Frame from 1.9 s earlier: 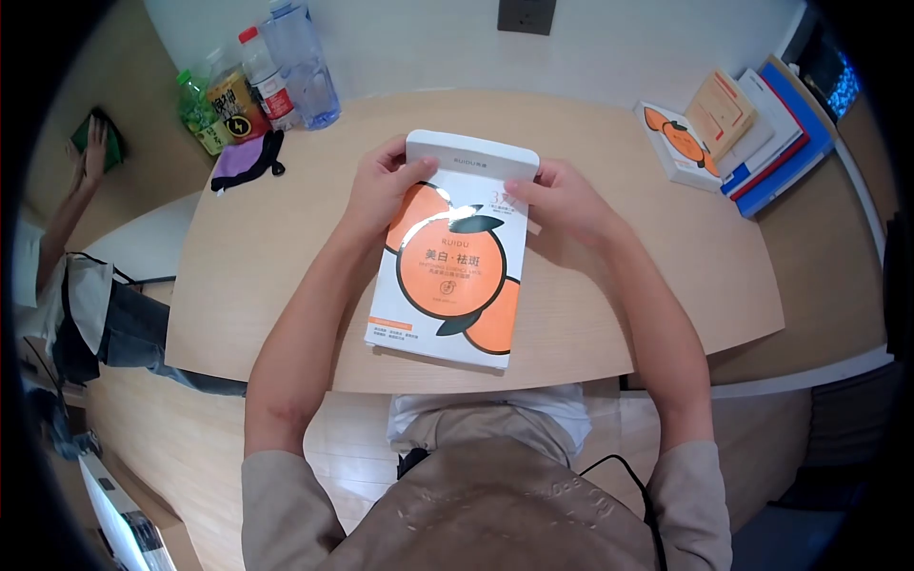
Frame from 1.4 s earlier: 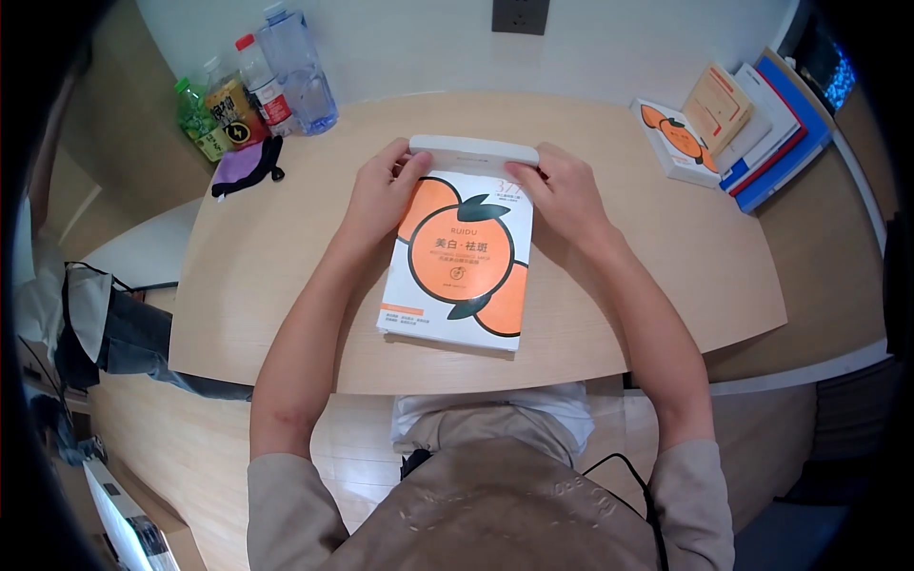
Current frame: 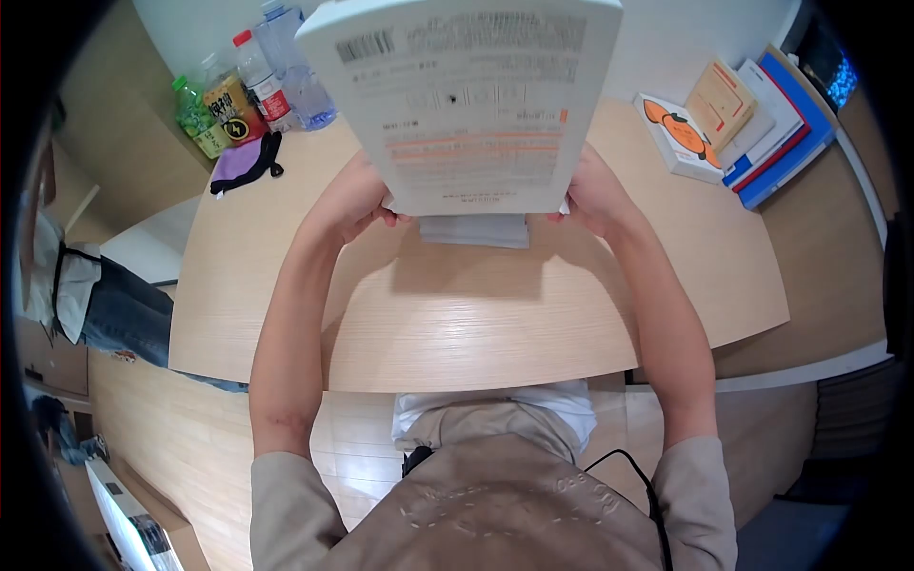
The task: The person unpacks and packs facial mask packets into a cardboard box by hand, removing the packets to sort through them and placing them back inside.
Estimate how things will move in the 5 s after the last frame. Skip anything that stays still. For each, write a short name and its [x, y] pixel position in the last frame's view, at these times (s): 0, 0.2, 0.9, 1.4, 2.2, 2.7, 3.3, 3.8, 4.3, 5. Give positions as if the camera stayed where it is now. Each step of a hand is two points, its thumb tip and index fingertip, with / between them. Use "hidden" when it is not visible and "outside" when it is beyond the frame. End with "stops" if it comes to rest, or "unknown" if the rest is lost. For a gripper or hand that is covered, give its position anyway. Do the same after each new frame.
white cardboard mask box with orange print: [464, 111] [438, 202] [392, 221] [368, 207] [372, 201] [371, 201] [380, 209] [395, 222] [393, 223] [393, 231]
orange-print facial mask packet: hidden [467, 115] [477, 134] [469, 133] [484, 122] [491, 116] [640, 111] [615, 119] [598, 135] [587, 153]
orange-print facial mask packet: hidden hidden hidden hidden hidden hidden [574, 117] [558, 122] [551, 169] [574, 210]
small stack of facial mask packets: [474, 230] [469, 220] [459, 204] [452, 209] [405, 174] [415, 148] [464, 100] stops
left hand: [417, 168]/[426, 174] [422, 163]/[433, 170] [350, 135]/[356, 126] [327, 142]/[324, 124] [334, 135]/[319, 121] [332, 130]/[336, 114] [339, 131]/[347, 121] [357, 137]/[360, 117] stops
right hand: [532, 150]/[526, 170] [530, 135]/[520, 162] [478, 223]/[487, 145] [484, 229]/[492, 159] [433, 203]/[456, 125] [483, 157]/[472, 124] [622, 103]/[661, 86] [579, 131]/[594, 103] [564, 152]/[589, 129] [603, 126]/[602, 136]

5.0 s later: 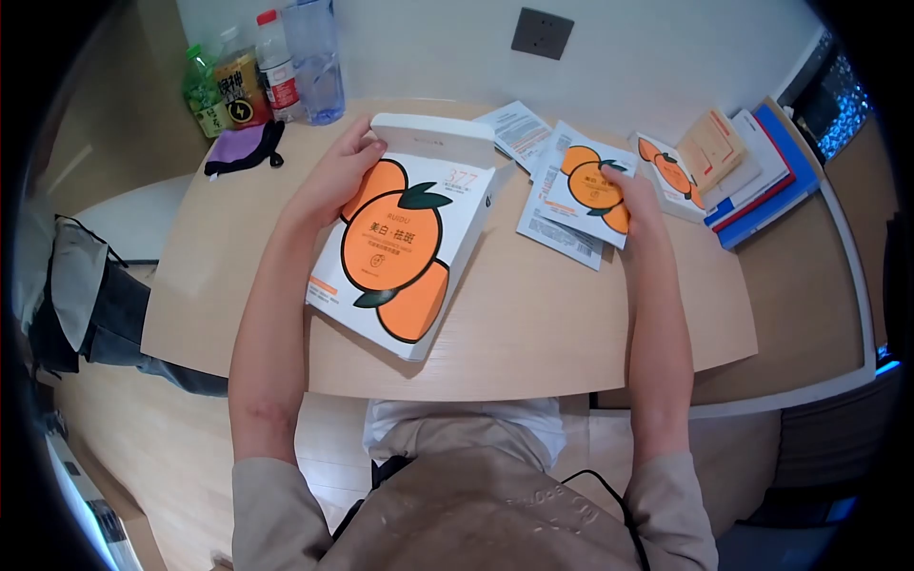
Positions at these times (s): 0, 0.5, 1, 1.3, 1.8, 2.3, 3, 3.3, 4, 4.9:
white cardboard mask box with orange print: [398, 240] [440, 278] [444, 277] [440, 276] [441, 279] [434, 267] [419, 268] [416, 266] [415, 265] [403, 230]
orange-print facial mask packet: [588, 186] [528, 175] [519, 163] [500, 155] [503, 150] [572, 123] [502, 160] [503, 166] [502, 169] [534, 156]
left hand: [381, 143]/[380, 119] [445, 171]/[451, 166] [449, 163]/[454, 166] [445, 164]/[452, 164] [447, 166]/[455, 163] [433, 148]/[445, 140] [430, 162]/[435, 149] [430, 182]/[431, 155] [427, 179]/[428, 159] [395, 140]/[391, 124]
right hand: [606, 162]/[602, 171] [558, 158]/[547, 153] [542, 163]/[532, 154] [533, 181]/[515, 182] [537, 180]/[519, 188] [607, 146]/[576, 136] [553, 162]/[516, 164] [556, 165]/[516, 162] [552, 170]/[510, 167] [573, 147]/[533, 142]

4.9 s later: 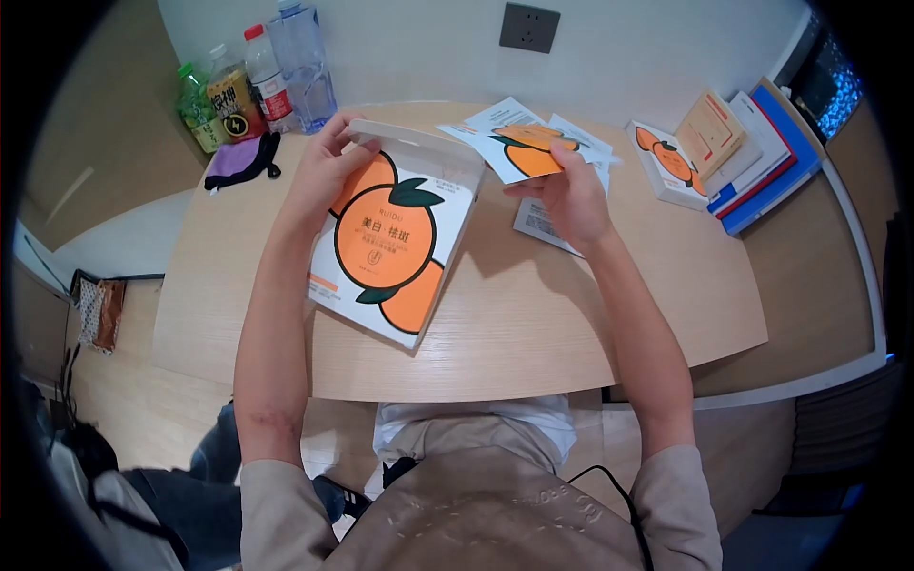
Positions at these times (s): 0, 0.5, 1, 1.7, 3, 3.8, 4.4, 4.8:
white cardboard mask box with orange print: [391, 233] [404, 263] stops
orange-print facial mask packet: [517, 150] [523, 156] [521, 166] [509, 182] hidden hidden hidden hidden
orange-print facial mask packet: [541, 220] hidden hidden hidden [559, 205] [543, 198] [537, 136] [538, 158]
left hand: [377, 145]/[374, 129] [401, 172]/[403, 156] [405, 174]/[405, 158] [407, 183]/[410, 165] [406, 177]/[407, 159] stops
right hand: [555, 138]/[516, 137] [510, 182]/[502, 177] [508, 207]/[500, 190] [510, 232]/[499, 190] [566, 180]/[593, 170] [581, 170]/[570, 164] [601, 134]/[581, 125] [584, 166]/[580, 145]

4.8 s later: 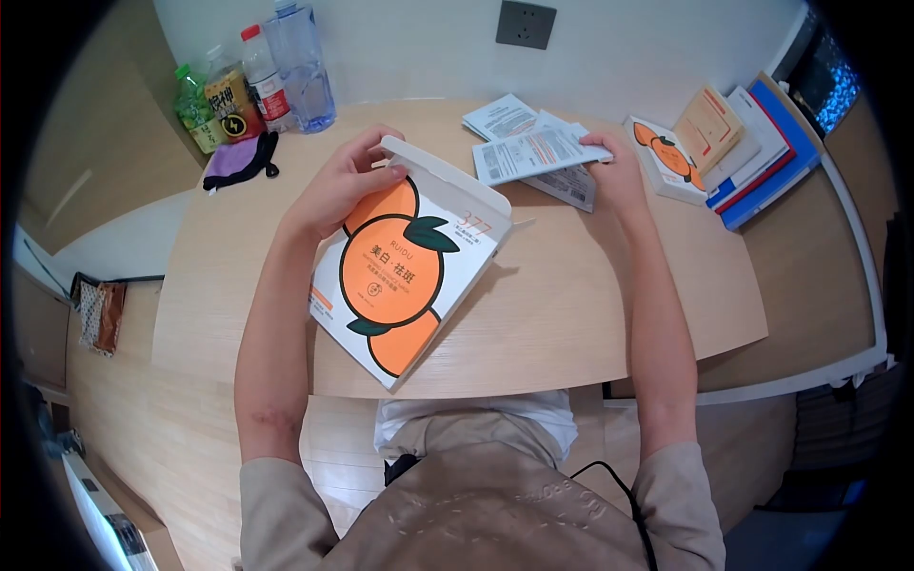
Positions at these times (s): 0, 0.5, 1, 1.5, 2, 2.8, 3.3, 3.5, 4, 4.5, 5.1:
white cardboard mask box with orange print: [403, 264] [401, 262] [373, 255] [378, 260] [377, 261] [379, 260] [383, 266] [387, 274] [393, 267] stops
orange-print facial mask packet: [536, 154] [524, 167] [516, 170] [513, 179] [520, 140] [531, 120] [499, 189] [502, 204] [509, 239] hidden hidden
orange-print facial mask packet: [566, 183] [566, 183] [566, 183] [566, 183] [566, 183] [566, 183] [566, 183] [566, 183] [566, 183] [524, 177] [522, 190]
left hand: [402, 171]/[403, 152] [397, 170]/[399, 152] [368, 159]/[369, 148] [384, 169]/[384, 158] [384, 170]/[385, 158] [388, 171]/[389, 161] [392, 174]/[397, 164] [404, 186]/[412, 175] [407, 176]/[412, 166] stops
right hand: [582, 161]/[578, 141] [598, 151]/[603, 116] [517, 219]/[528, 158] [545, 189]/[574, 151] [567, 166]/[550, 156] [595, 126]/[580, 124] [534, 171]/[523, 171] [536, 184]/[524, 186] [497, 199]/[484, 192] [526, 205]/[551, 158] [555, 167]/[546, 155]

